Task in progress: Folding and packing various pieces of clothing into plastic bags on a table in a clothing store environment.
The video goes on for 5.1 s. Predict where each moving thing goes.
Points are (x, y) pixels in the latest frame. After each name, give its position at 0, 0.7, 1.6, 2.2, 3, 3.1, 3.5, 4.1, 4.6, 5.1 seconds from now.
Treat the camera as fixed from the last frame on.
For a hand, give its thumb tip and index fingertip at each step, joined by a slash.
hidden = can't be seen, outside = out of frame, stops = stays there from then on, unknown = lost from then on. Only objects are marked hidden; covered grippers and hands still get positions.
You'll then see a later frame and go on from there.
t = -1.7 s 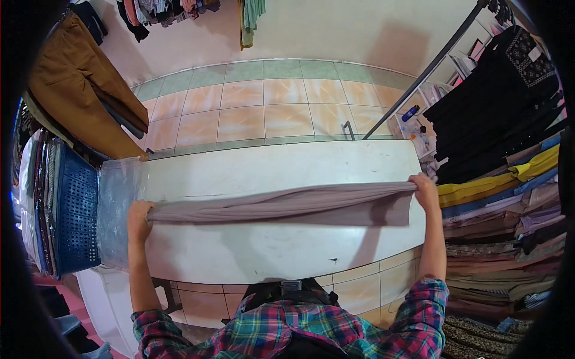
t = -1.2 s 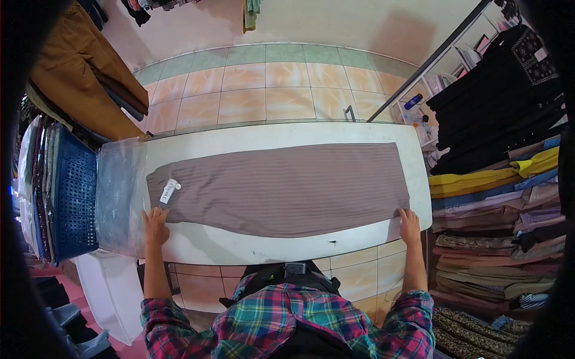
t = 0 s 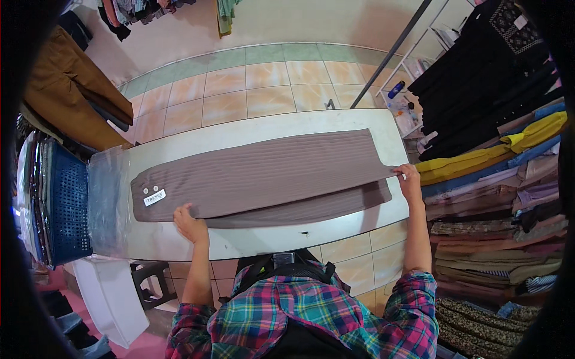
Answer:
taupe ribbed pants: (265, 176) (270, 188) (260, 197) (261, 195) (268, 203) stops
left hand: (192, 218)/(188, 207) (196, 243)/(199, 235) (186, 219)/(174, 207) (204, 250)/(207, 237) (194, 227)/(192, 223) (195, 217)/(191, 214) (196, 216)/(189, 214) (194, 212)/(188, 214) (194, 214)/(187, 212) (237, 230)/(228, 209)
right hand: (397, 176)/(395, 172) (393, 194)/(391, 194) (351, 173)/(359, 157) (372, 220)/(368, 203) (391, 211)/(387, 204) (387, 202)/(386, 197) (383, 193)/(387, 193) (379, 185)/(386, 172) (376, 197)/(383, 188) (377, 208)/(388, 206)

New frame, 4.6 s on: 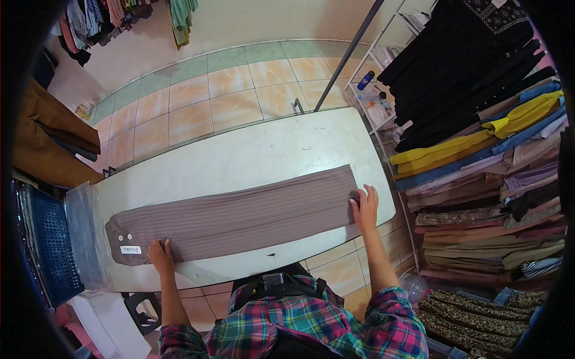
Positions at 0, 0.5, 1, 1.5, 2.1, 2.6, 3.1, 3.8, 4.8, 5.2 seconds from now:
taupe ribbed pants: (238, 222) (240, 219) (235, 214) (216, 219) (192, 220) (187, 225) (187, 225) (183, 223) (238, 211) (303, 191)
left hand: (166, 241)/(159, 240) (209, 254)/(195, 234) (222, 252)/(211, 230) (203, 242)/(202, 230) (205, 237)/(201, 226) (201, 242)/(188, 227) (133, 250)/(129, 258) (217, 242)/(193, 222) (220, 206)/(203, 187) (211, 246)/(195, 228)
right hand: (348, 204)/(355, 194) (352, 213)/(365, 209) (350, 204)/(350, 198) (305, 206)/(308, 190) (214, 248)/(204, 227) (231, 215)/(237, 191) (198, 220)/(201, 195) (256, 197)/(238, 188) (252, 217)/(254, 189) (317, 199)/(321, 173)

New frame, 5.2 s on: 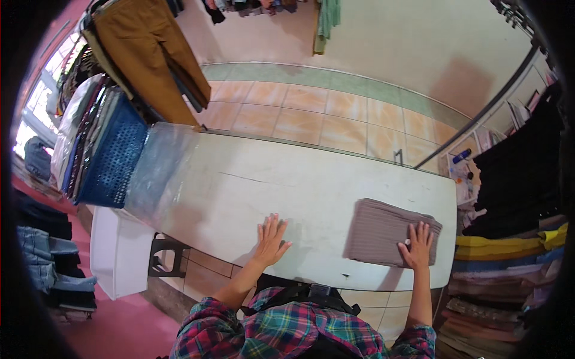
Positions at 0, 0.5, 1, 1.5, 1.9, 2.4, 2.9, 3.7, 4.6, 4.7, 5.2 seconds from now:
clear plastic bag: hidden hidden (172, 177) (172, 178) (173, 178) (169, 177) (167, 176) (155, 162) (266, 212) (267, 214) (265, 219)
left hand: (290, 244)/(285, 222) (173, 202)/(168, 193) (174, 191)/(173, 182) (158, 173)/(162, 173) (167, 183)/(172, 184) (165, 183)/(171, 184) (171, 186)/(171, 179) (145, 165)/(147, 165) (247, 258)/(256, 250) (248, 254)/(256, 238) (240, 228)/(242, 208)
right hand: (397, 245)/(409, 226) (318, 265)/(330, 252) (313, 263)/(324, 252) (315, 262)/(327, 251) (269, 224)/(275, 203) (177, 191)/(169, 177) (178, 196)/(170, 187) (184, 205)/(170, 189) (298, 237)/(305, 235) (308, 243)/(315, 243) (327, 233)/(339, 220)

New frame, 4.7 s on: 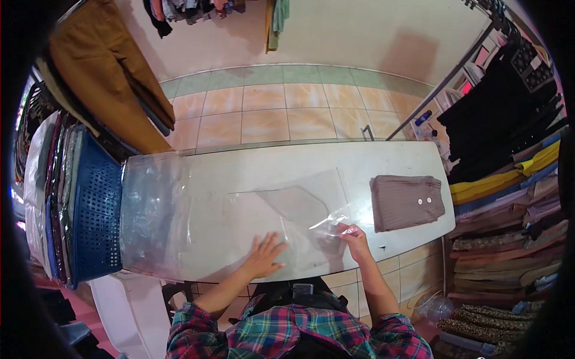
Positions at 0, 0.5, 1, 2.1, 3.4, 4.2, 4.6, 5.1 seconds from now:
taupe ribbed pants: (406, 203) (406, 203) (406, 203) (406, 203) (403, 202) (386, 210) (391, 209) (373, 211)
clear plastic bag: (287, 220) (288, 225) (288, 225) (290, 217) (303, 208) (304, 208) (303, 212) (307, 206)
left hand: (282, 265)/(285, 246) (266, 243)/(260, 222) (275, 219)/(265, 199) (327, 233)/(325, 218) (339, 232)/(336, 218) (345, 235)/(344, 220) (342, 242)/(339, 225) (346, 243)/(347, 227)
right hand: (338, 233)/(344, 230) (349, 218)/(357, 203) (333, 232)/(336, 213) (334, 228)/(325, 215) (385, 195)/(387, 178) (359, 206)/(356, 196) (374, 241)/(369, 224) (361, 230)/(355, 217)

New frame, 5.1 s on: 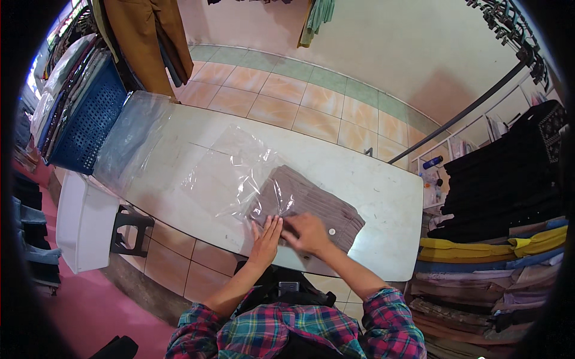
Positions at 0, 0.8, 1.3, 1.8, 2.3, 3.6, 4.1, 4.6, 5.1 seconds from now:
taupe ribbed pants: (305, 212) (309, 223) (311, 231) (319, 233) (329, 171) (324, 205) (313, 233) (308, 224) (308, 224)
clear plastic bag: (247, 181) (277, 172) (297, 191) (313, 215) (327, 173) (320, 212) (313, 220) (304, 216) (304, 216)
left hand: (273, 237)/(279, 220) (272, 222)/(284, 207) (264, 234)/(260, 218) (281, 251)/(278, 245) (280, 181)/(279, 190) (253, 219)/(259, 218) (267, 164)/(270, 166) (285, 184)/(280, 168) (297, 221)/(298, 199)
right hand: (293, 230)/(291, 214) (327, 197)/(328, 196) (344, 235)/(345, 234) (337, 264)/(338, 260) (369, 200)/(363, 205) (361, 243)/(362, 242) (368, 192)/(366, 192) (337, 198)/(351, 186) (309, 223)/(323, 204)

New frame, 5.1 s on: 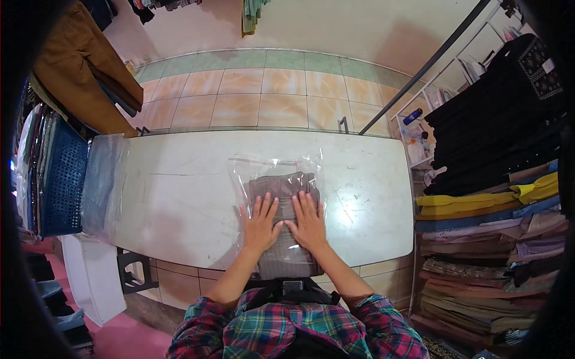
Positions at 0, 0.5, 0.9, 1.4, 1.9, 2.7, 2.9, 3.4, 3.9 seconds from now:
taupe ribbed pants: (284, 223) (287, 222) (286, 228) (196, 256) (111, 253) hidden hidden (24, 182) hidden
clear plastic bag: (280, 215) (282, 214) (280, 220) (197, 245) (116, 241) (23, 196) hidden (26, 182) hidden
left hand: (275, 222)/(270, 199) (252, 217)/(238, 209) (259, 217)/(257, 212) (168, 239)/(180, 236) (95, 257)/(83, 236) unknown
right hand: (287, 221)/(297, 197) (318, 233)/(326, 226) (308, 236)/(314, 224) (242, 264)/(245, 236) (169, 255)/(164, 227) (57, 200)/(62, 178) (31, 185)/(34, 165) (26, 165)/(34, 146) (22, 171)/(31, 144)

